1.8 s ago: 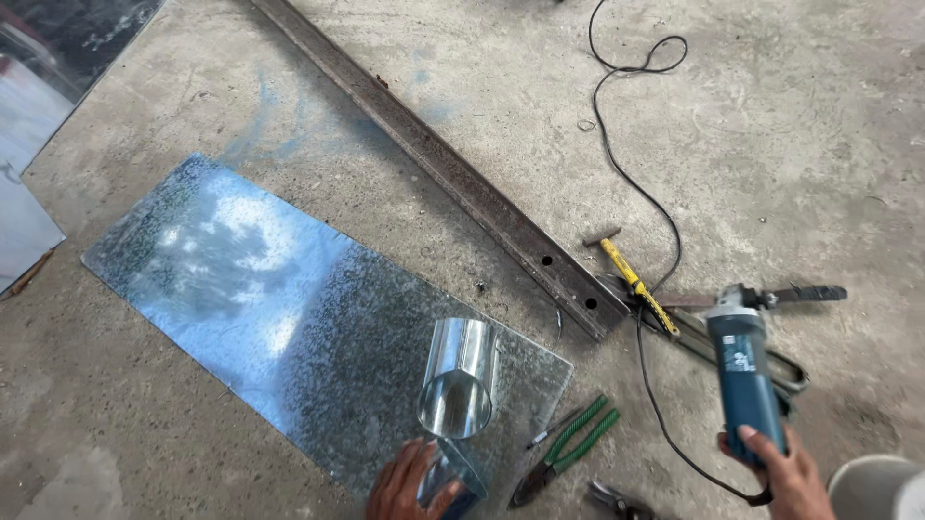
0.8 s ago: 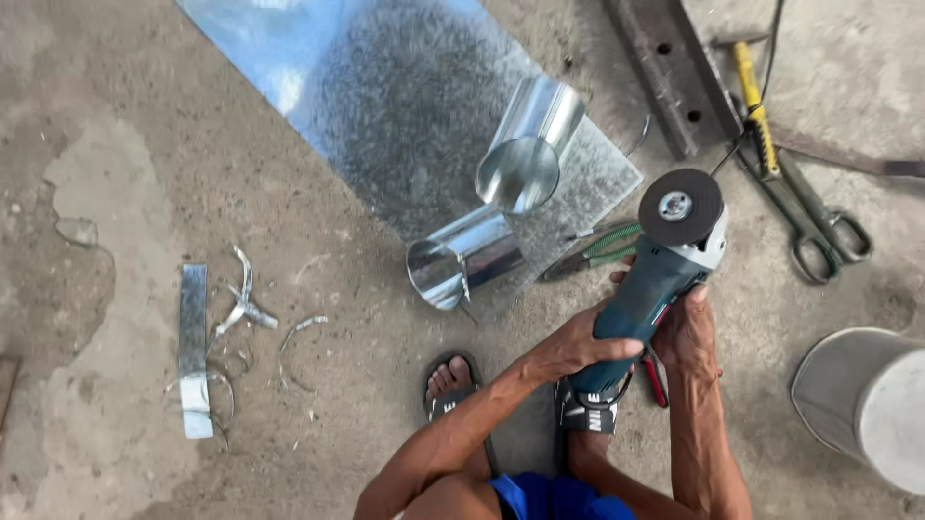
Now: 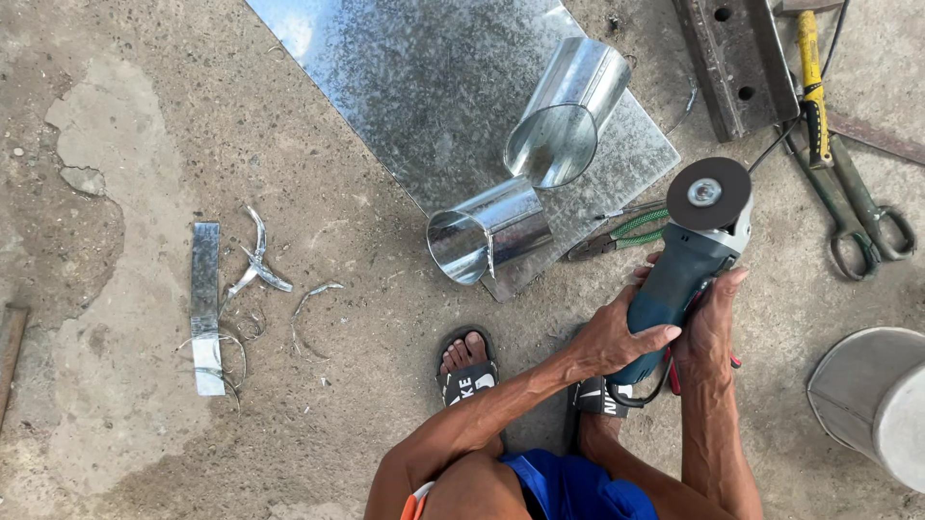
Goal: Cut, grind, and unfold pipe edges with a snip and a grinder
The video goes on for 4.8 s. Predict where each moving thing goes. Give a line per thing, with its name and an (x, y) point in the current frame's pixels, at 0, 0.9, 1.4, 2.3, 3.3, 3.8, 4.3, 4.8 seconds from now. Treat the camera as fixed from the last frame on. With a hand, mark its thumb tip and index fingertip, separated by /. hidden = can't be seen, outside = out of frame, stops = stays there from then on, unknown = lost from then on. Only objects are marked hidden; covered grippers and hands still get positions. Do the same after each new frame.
blue angle grinder: (679, 274) (615, 293) (584, 280) stops
shorter galvanized pipe piece: (487, 231) (500, 227) stops
left hand: (687, 322)/(660, 292) (458, 219)/(477, 193) (467, 231)/(483, 205) stops
right hand: (745, 268)/(665, 248) (588, 295)/(630, 281) (553, 284)/(591, 256) (547, 279)/(596, 249) (553, 284)/(592, 257) stops

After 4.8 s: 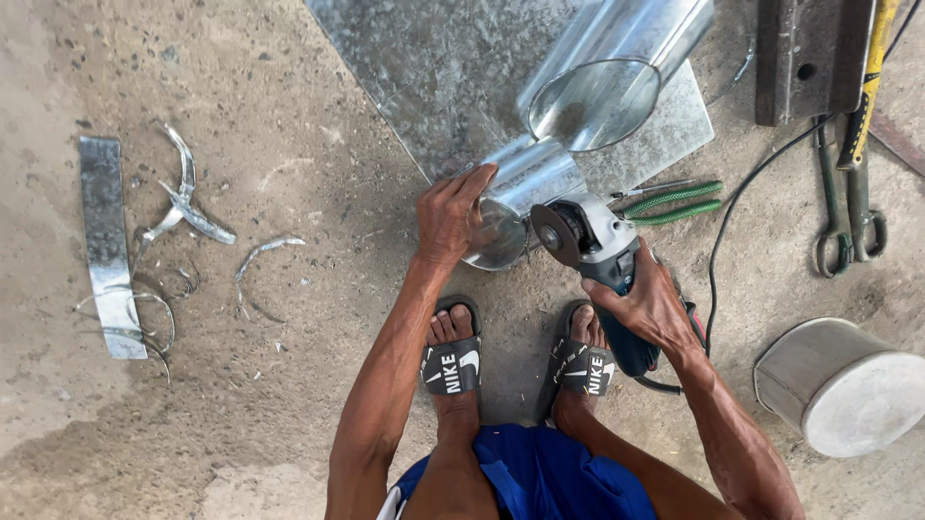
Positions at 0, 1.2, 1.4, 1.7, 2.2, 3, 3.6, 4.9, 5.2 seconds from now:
blue angle grinder: (608, 272) outside outside outside outside outside outside outside outside
red-handled tin snips: (691, 315) (691, 315) (691, 315) (691, 315) (691, 315) (691, 315) (691, 315) (667, 298) (675, 339)
left hand: (478, 197)/(501, 168) (467, 197)/(501, 163) (457, 202)/(494, 168) (467, 199)/(496, 170) (456, 208)/(483, 177) (468, 180)/(490, 162) (447, 192)/(483, 158) (474, 186)/(509, 162) (465, 186)/(502, 160)
right hand: (580, 281)/(617, 246) (789, 274)/(744, 261) (873, 276)/(801, 242) outside/(878, 243) outside/(922, 222) (880, 286)/(920, 288) (862, 291)/(923, 289) (642, 334)/(685, 300) (688, 355)/(670, 315)

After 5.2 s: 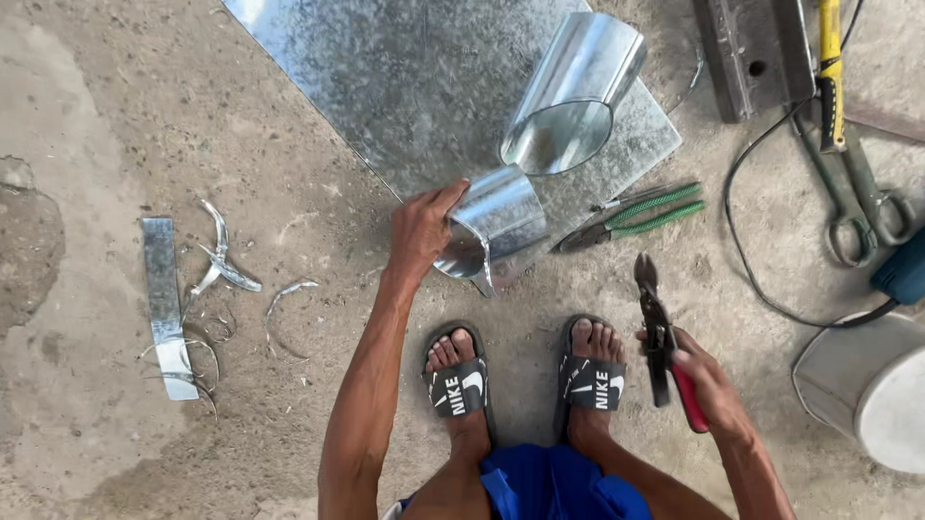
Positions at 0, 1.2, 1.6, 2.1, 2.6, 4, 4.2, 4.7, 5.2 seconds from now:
red-handled tin snips: (659, 332) (523, 306) (522, 305) (528, 308) (536, 308) (521, 318) (529, 304) (528, 308) (524, 312)
shorter galvanized pipe piece: (488, 220) (502, 217) (504, 218) (510, 223) (511, 227) (520, 228) (522, 222) (523, 224) (509, 223)
left hand: (441, 212)/(467, 184) (443, 210)/(478, 180) (444, 210)/(475, 183) (452, 216)/(479, 189) (449, 221)/(481, 189) (478, 212)/(507, 190) (483, 210)/(507, 181) (476, 212)/(505, 191) (489, 216)/(504, 197)
right hand: (674, 347)/(658, 311) (510, 337)/(505, 307) (513, 343)/(517, 326) (521, 348)/(523, 338) (531, 344)/(533, 328) (515, 353)/(522, 341) (523, 342)/(527, 323) (519, 342)/(532, 346) (513, 343)/(525, 354)

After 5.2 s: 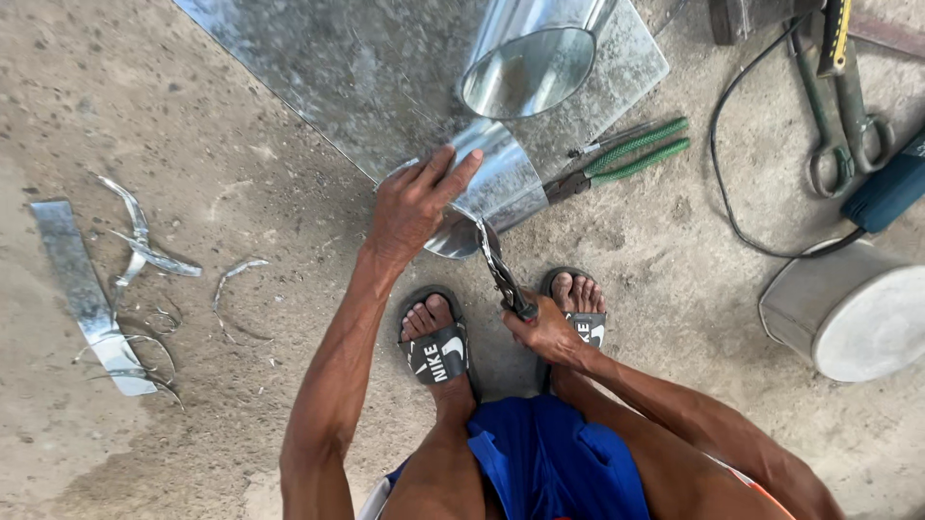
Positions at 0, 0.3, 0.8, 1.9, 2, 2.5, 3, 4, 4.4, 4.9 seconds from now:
blue angle grinder: (893, 188) (893, 188) (893, 188) (893, 188) (893, 188) (893, 188) (893, 188) (893, 188) (899, 158) (877, 203)
red-handled tin snips: (506, 282) (501, 274) (484, 266) (497, 270) (505, 269) (495, 277) (507, 286) (642, 297) stops
shorter galvanized pipe piece: (484, 188) (479, 184) (451, 169) (492, 169) (492, 173) (507, 174) (501, 174) (470, 170) (466, 174) (459, 180)
left hand: (459, 181)/(476, 158) (433, 170)/(449, 143) (551, 340)/(491, 300) (460, 151)/(479, 117) (452, 156)/(470, 114) (477, 159)/(493, 127) (470, 160)/(487, 122) (425, 184)/(439, 133) (414, 195)/(427, 151) (454, 263)/(444, 222)
right hand: (496, 314)/(509, 323) (498, 312)/(512, 329) (466, 283)/(480, 292) (509, 306)/(517, 305) (523, 302)/(535, 301) (503, 298)/(508, 287) (528, 331)/(513, 294) (904, 209)/(884, 232) (844, 173)/(893, 189) (847, 229)/(878, 209)

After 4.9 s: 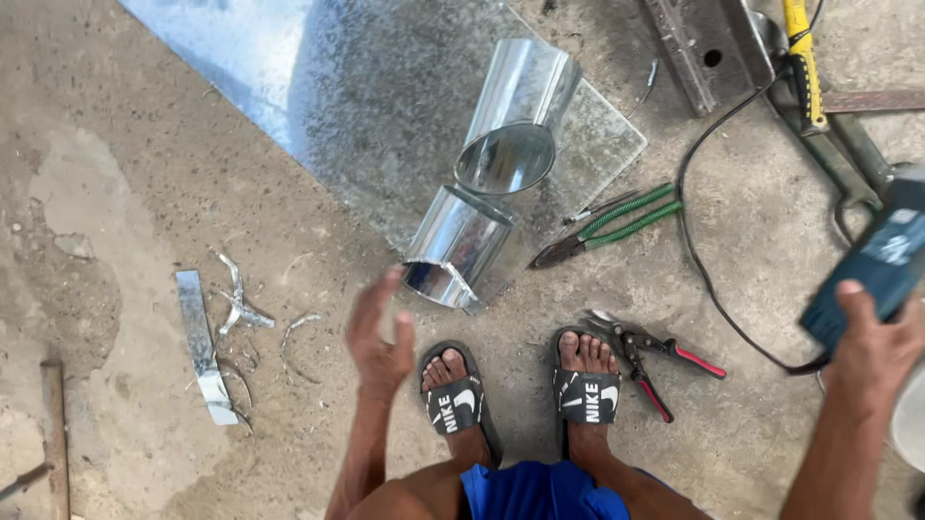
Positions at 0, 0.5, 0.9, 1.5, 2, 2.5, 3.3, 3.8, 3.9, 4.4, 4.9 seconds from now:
blue angle grinder: (882, 257) (612, 261) (575, 294) (575, 275) (576, 282) (572, 288) (514, 287) (511, 284) stops
left hand: (403, 309)/(396, 277) (628, 343)/(597, 278) (582, 371)/(601, 320) (583, 341)/(578, 300) (589, 345)/(581, 308) (458, 333)/(461, 320) (402, 259)/(409, 221) (406, 259)/(410, 222) (407, 259)/(412, 222) stops
right hand: (848, 285)/(887, 263) (582, 338)/(635, 301) (620, 274)/(555, 256) (598, 277)/(582, 248) (629, 254)/(566, 262) (549, 286)/(589, 264) (502, 300)/(539, 261) (500, 298)/(536, 257) (502, 297)/(536, 256) (501, 294)/(535, 251) (505, 296)/(540, 248)

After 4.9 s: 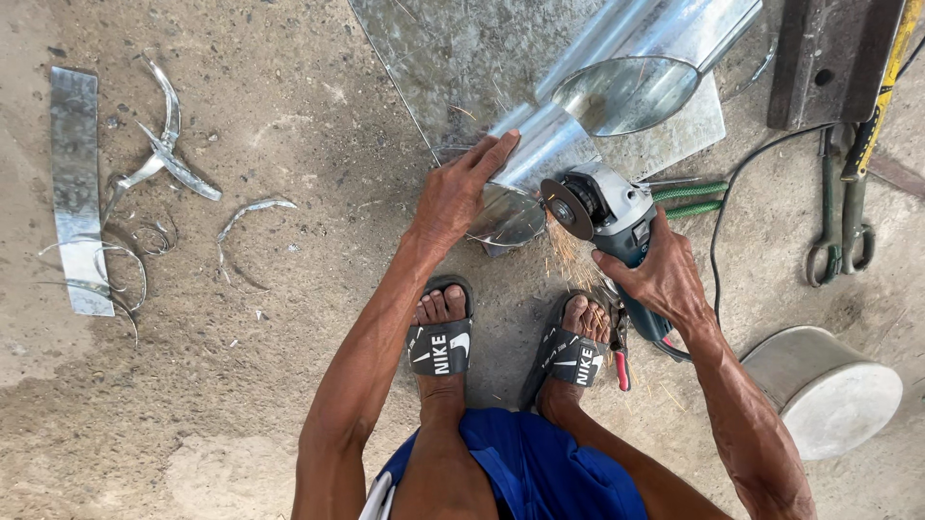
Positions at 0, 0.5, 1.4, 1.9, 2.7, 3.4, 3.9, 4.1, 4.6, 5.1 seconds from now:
blue angle grinder: (629, 243) (628, 246) (700, 275) (846, 289) outside (924, 333) (901, 341) (911, 347) (893, 339) (893, 339)
red-handled tin snips: (619, 342) (619, 342) (619, 342) (619, 342) (619, 342) (619, 342) (619, 342) (619, 342) (599, 314) (591, 340)
shorter galvanized pipe piece: (532, 172) (531, 173) (537, 177) (556, 182) (528, 181) (512, 183) (533, 189) (537, 189) (543, 188) (552, 177)
left hand: (476, 176)/(515, 137) (475, 182)/(515, 139) (480, 172)/(524, 135) (491, 169)/(543, 133) (463, 176)/(503, 134) (459, 169)/(482, 130) (480, 169)/(511, 130) (473, 167)/(513, 127) (484, 161)/(521, 138) (492, 152)/(528, 129)
right hand: (596, 256)/(638, 215) (599, 259)/(639, 224) (634, 268)/(656, 237) (783, 277)/(735, 251) (900, 317)/(850, 280) (880, 310)/(833, 288) (827, 308)/(816, 335) (796, 316)/(806, 325) (617, 356)/(667, 324) (635, 385)/(643, 333)

